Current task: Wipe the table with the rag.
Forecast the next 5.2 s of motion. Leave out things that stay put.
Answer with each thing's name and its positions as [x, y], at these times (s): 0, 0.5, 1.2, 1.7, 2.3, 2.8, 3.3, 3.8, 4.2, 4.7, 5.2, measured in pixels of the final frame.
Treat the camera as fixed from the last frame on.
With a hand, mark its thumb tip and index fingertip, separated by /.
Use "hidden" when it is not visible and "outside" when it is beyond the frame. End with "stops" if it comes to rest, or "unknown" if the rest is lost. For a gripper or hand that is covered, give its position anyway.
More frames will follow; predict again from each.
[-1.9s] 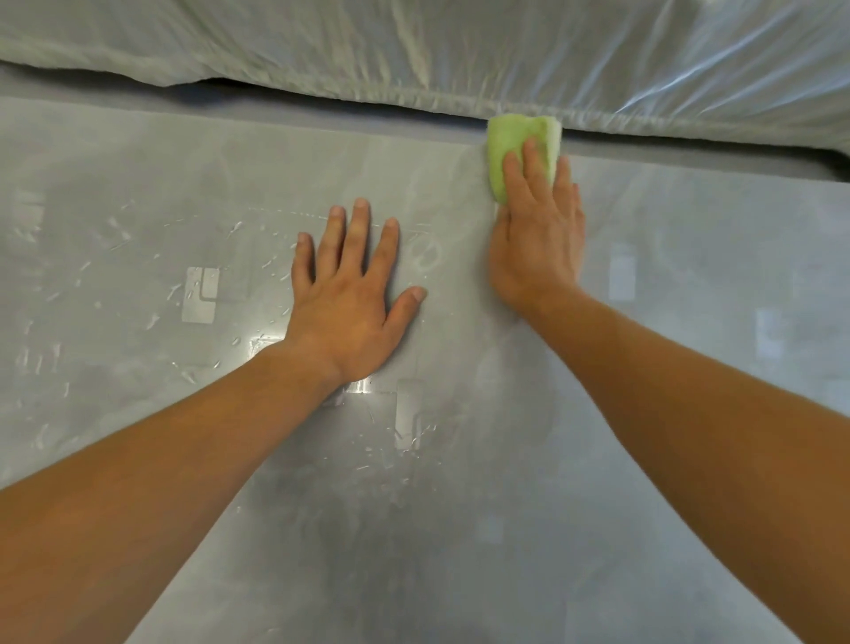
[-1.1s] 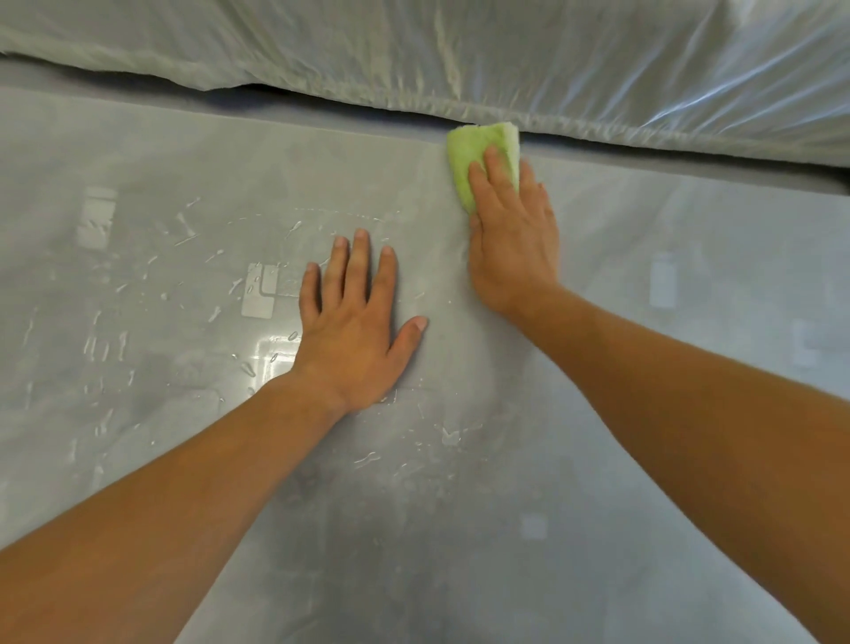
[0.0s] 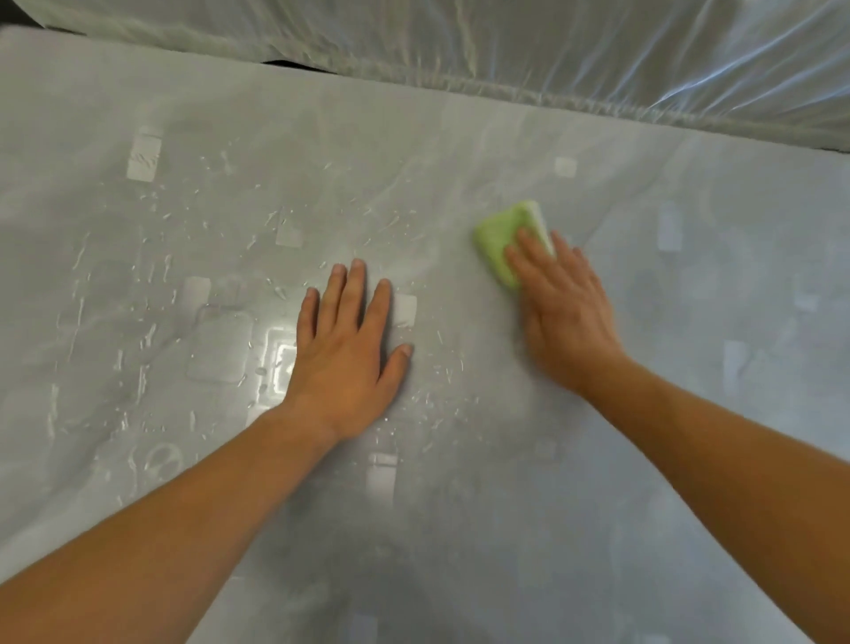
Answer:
green folded rag: [517, 246] [535, 305] [457, 426] [466, 471] [415, 569] [290, 603] [273, 595] [332, 463] [326, 405] [366, 310] [407, 200]
left hand: [406, 339]/[381, 275] [373, 403]/[351, 341] [360, 438]/[346, 374] [307, 541]/[308, 460] [254, 593]/[253, 518] [215, 569]/[231, 519] [219, 523]/[222, 469] [247, 432]/[242, 364] [255, 418]/[252, 352] [287, 291]/[267, 221] [300, 252]/[284, 190]
right hand: [534, 298]/[513, 247] [540, 359]/[532, 302] [494, 476]/[462, 431] [475, 531]/[464, 474] [407, 635]/[408, 561] outside/[287, 605] outside/[268, 606] [358, 523]/[330, 473] [348, 463]/[321, 410] [388, 369]/[364, 321] [433, 251]/[409, 204]

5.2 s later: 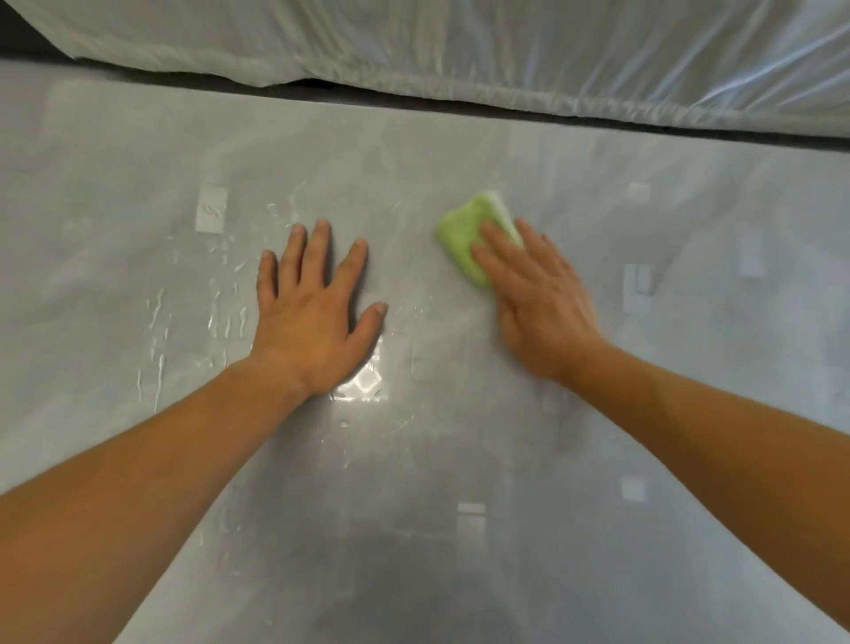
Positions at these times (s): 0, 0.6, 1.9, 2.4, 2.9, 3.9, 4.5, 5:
green folded rag: [481, 239] [468, 136] [397, 218] [354, 252] [328, 257] [402, 317] [461, 351] [414, 412]
left hand: [380, 301]/[356, 236] [369, 277]/[363, 246] [298, 205]/[294, 164] [278, 236]/[275, 188] [221, 278]/[231, 236] [226, 444]/[219, 383] [233, 444]/[219, 382] [190, 570]/[195, 504]
right hand: [510, 290]/[482, 242] [470, 196]/[457, 141] [375, 249]/[370, 197] [348, 290]/[325, 242] [328, 287]/[302, 244] [386, 345]/[384, 290] [430, 374]/[454, 315] [374, 432]/[406, 371]

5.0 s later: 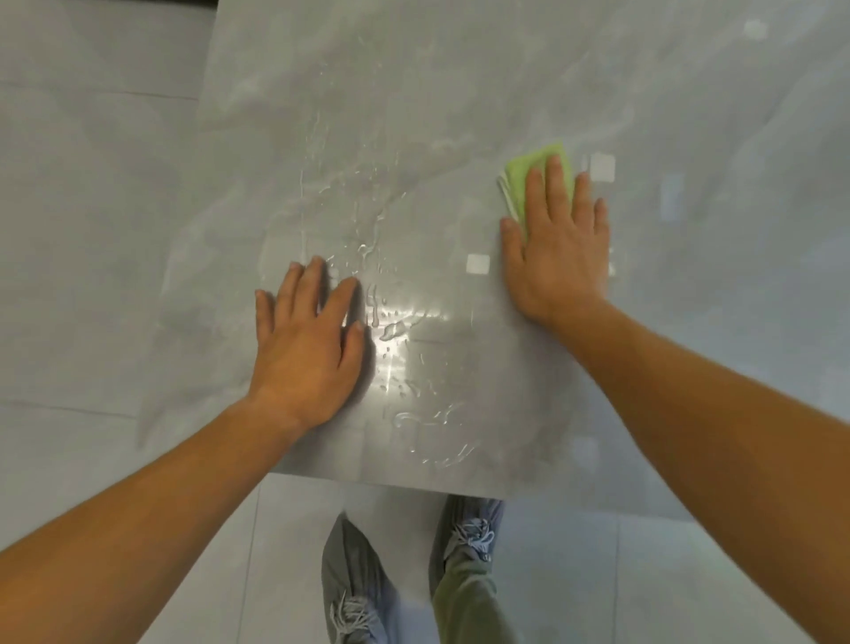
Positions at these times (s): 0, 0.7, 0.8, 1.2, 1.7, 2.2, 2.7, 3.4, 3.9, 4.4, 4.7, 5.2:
green folded rag: [547, 202] [489, 378] [568, 359] [426, 395] [405, 409] [368, 428] [381, 412] [434, 171] [435, 132] [390, 94] outside outside
left hand: [353, 321]/[350, 280] [363, 380]/[371, 330] [361, 383]/[372, 334] [330, 370]/[344, 315] [296, 347]/[299, 296] [290, 346]/[298, 296] [300, 334]/[302, 292] [304, 263]/[291, 218] [288, 226]/[288, 214] [305, 82]/[298, 42] [305, 76]/[298, 35] [307, 74]/[296, 27]
right hand: [511, 217]/[538, 170] [473, 411]/[472, 354] [547, 387]/[562, 333] [390, 419]/[420, 363] [403, 445]/[384, 393] [368, 468]/[342, 416] [375, 460]/[354, 403] [404, 195]/[419, 147] [404, 158]/[419, 112] [367, 128]/[375, 82] [411, 13]/outside outside

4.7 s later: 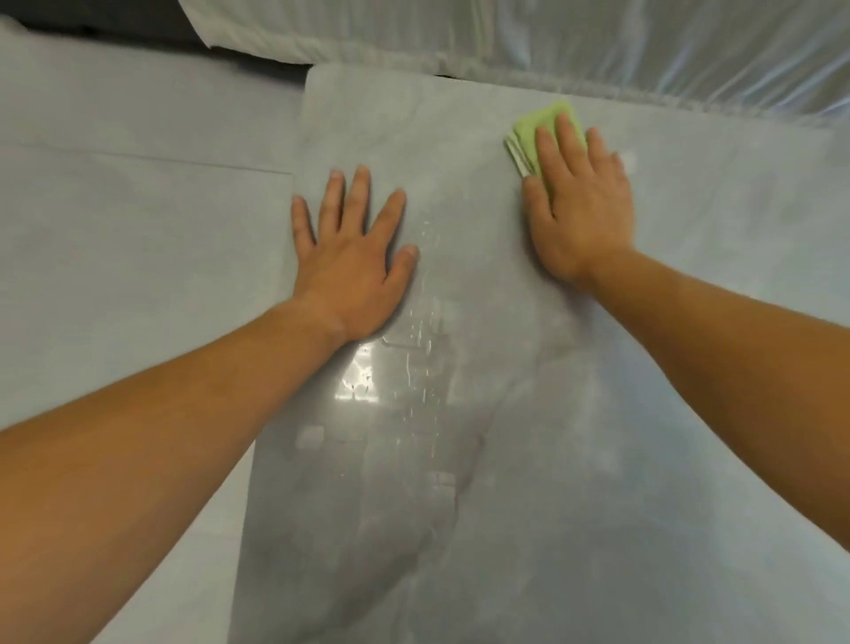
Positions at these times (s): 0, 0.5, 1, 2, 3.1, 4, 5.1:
green folded rag: [555, 150] [437, 132] [400, 121] [476, 189] [518, 357] [522, 512] [520, 631]
left hand: [410, 245]/[395, 188] [413, 244]/[395, 182] [403, 256]/[382, 210] [394, 312]/[365, 245] [396, 448]/[364, 382] [366, 594]/[356, 516] [324, 629]/[329, 548]
right hand: [532, 178]/[546, 130] [426, 160]/[419, 109] [402, 149]/[381, 108] [455, 230]/[457, 176] [504, 394]/[492, 332] [503, 555]/[505, 479] outside/[498, 585]

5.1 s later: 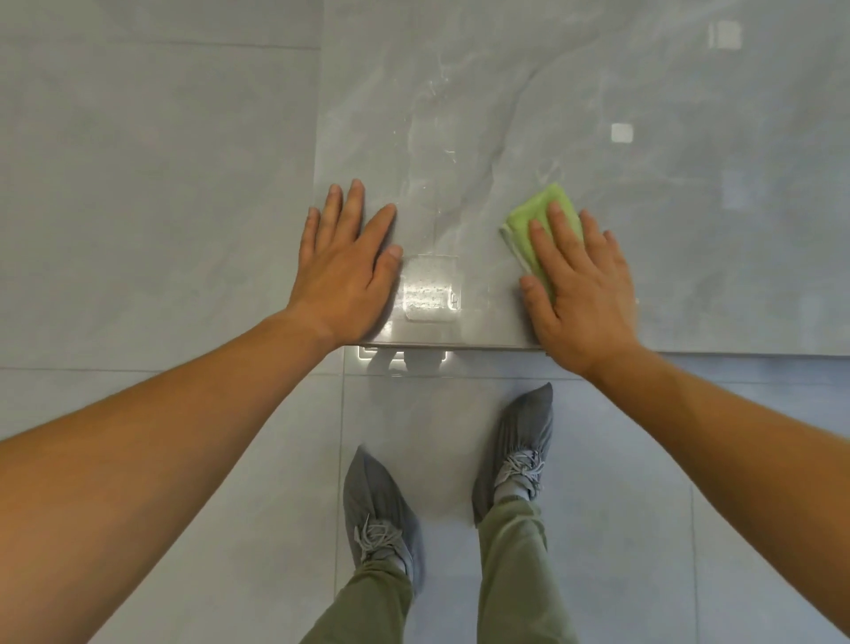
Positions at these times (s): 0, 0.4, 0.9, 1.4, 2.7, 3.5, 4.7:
green folded rag: [554, 242] [523, 285] [478, 140] [446, 139] outside outside outside
left hand: [390, 245]/[387, 202] [381, 254]/[378, 206] [377, 157]/[362, 110] [365, 123]/[359, 114] outside [375, 67]/[351, 37] [387, 196]/[363, 155]
right hand: [526, 272]/[532, 222] [522, 321]/[501, 268] [451, 172]/[457, 122] [428, 179]/[428, 123] outside outside outside

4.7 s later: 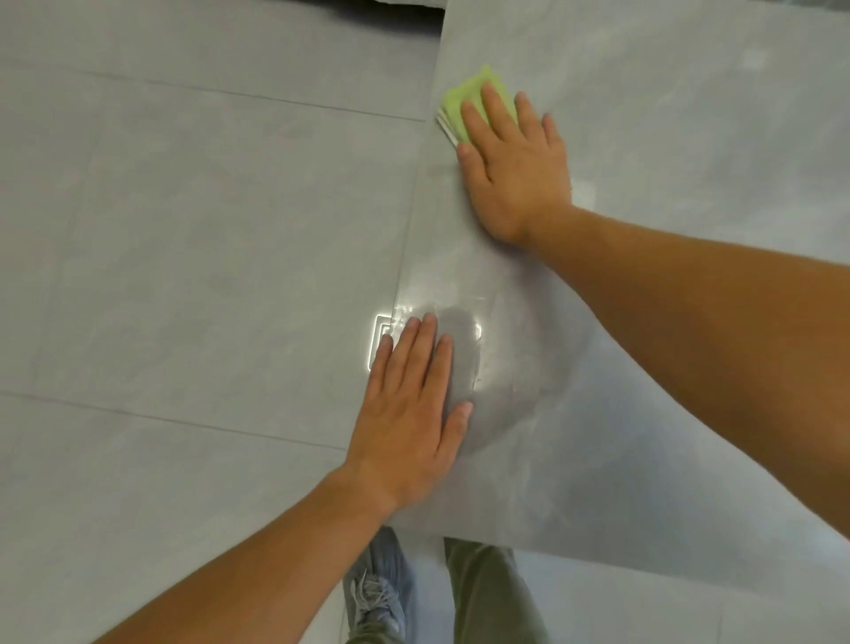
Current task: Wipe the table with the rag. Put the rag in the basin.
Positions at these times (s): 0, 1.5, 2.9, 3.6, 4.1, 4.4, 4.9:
green folded rag: [490, 125] [423, 401] [819, 512] [825, 529] outside outside outside
left hand: [464, 394]/[441, 332] [467, 213]/[486, 203] [682, 457]/[671, 400] outside/[825, 461] outside outside outside
right hand: [464, 142]/[468, 98] [414, 450]/[397, 391] outside [826, 542]/outside outside outside outside

